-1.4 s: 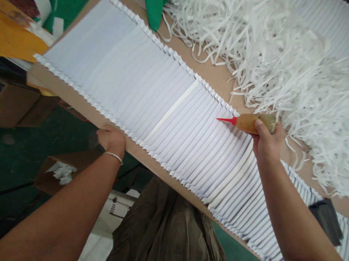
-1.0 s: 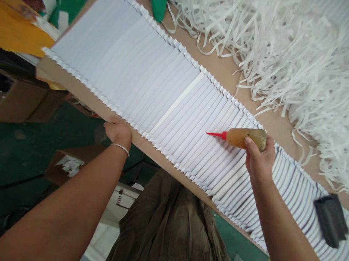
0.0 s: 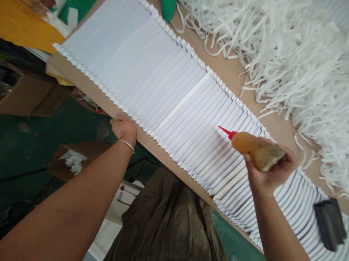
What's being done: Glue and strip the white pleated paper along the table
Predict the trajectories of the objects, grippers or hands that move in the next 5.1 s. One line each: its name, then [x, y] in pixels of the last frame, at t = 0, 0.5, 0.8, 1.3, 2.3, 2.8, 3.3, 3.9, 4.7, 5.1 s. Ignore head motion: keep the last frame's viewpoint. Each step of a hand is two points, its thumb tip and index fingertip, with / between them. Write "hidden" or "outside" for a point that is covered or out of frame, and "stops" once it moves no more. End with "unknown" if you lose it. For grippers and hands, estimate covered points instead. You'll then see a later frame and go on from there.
amber glue bottle with red nozzle: [254, 148] [264, 108] [259, 111] [239, 138] [249, 138] [259, 104] [236, 128] [210, 156] [261, 102] [255, 100]
right hand: [244, 157]/[276, 148] [270, 105]/[278, 106] [266, 108]/[275, 109] [242, 140]/[254, 137] [240, 146]/[270, 135] [267, 99]/[275, 102] unknown

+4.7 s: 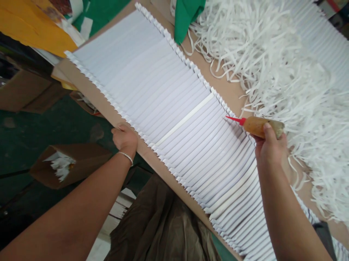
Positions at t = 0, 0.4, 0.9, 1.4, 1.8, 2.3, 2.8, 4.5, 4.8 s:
amber glue bottle with red nozzle: [260, 127] [255, 123] [239, 143] [214, 164] [214, 174] [256, 121] [248, 123] [255, 123] [250, 113]
right hand: [266, 125]/[273, 126] [260, 121]/[267, 122] [244, 142]/[252, 141] [213, 168]/[227, 160] [206, 183]/[227, 168] [261, 119]/[269, 121] [254, 121]/[261, 121] [260, 122]/[270, 123] [254, 110]/[265, 114]

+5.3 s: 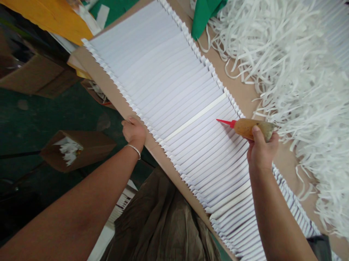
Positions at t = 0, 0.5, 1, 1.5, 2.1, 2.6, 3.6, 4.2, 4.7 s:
amber glue bottle with red nozzle: [251, 129] [222, 149] [209, 161] [264, 116] [251, 120] [226, 140] [263, 118] [253, 111] [230, 128]
right hand: [257, 128]/[264, 128] [223, 152]/[237, 148] [201, 169]/[222, 155] [275, 114]/[278, 117] [259, 118]/[265, 119] [228, 141]/[240, 139] [265, 117]/[279, 120] [260, 107]/[266, 111] [234, 128]/[243, 127]

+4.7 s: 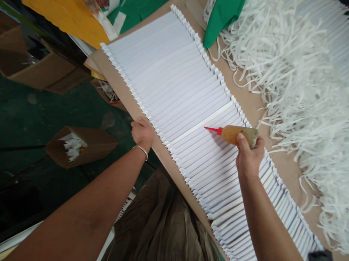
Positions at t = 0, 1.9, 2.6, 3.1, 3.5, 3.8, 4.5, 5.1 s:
amber glue bottle with red nozzle: [237, 136] [263, 111] [250, 117] [226, 133] [207, 144] [200, 146] [257, 104] [244, 114]
left hand: [139, 120]/[140, 124] [118, 90]/[119, 98] [118, 89]/[122, 96] [118, 90]/[120, 98] stops
right hand: [241, 135]/[250, 135] [273, 106]/[278, 112] [257, 114]/[263, 118] [231, 132]/[240, 133] [206, 146]/[221, 142] [195, 154]/[215, 140] [265, 101]/[271, 105] [250, 110]/[258, 114]

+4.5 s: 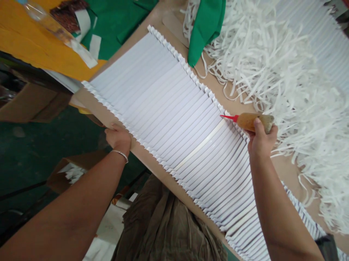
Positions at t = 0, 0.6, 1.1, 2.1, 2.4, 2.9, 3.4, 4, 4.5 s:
amber glue bottle with red nozzle: [252, 122] [241, 133] [220, 156] [242, 128] [249, 118] [237, 131] [217, 151] [195, 170] [248, 126]
right hand: [260, 121]/[266, 121] [247, 133]/[255, 131] [221, 159]/[233, 153] unknown

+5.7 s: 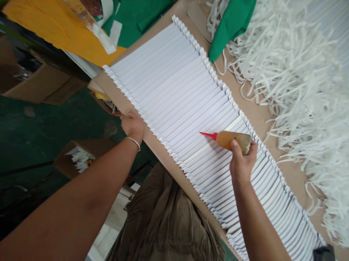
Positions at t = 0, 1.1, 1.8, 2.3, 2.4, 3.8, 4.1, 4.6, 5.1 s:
amber glue bottle with red nozzle: [231, 141] [263, 122] [255, 114] [235, 132] [228, 137] [258, 107] [252, 106] [235, 122] [209, 140]
right hand: [234, 143]/[244, 140] [268, 123]/[280, 123] [261, 112]/[267, 113] [240, 132]/[249, 130] [233, 138]/[242, 136] [266, 105]/[272, 107] [259, 104]/[265, 105] [240, 121]/[249, 120] [208, 143]/[223, 137]

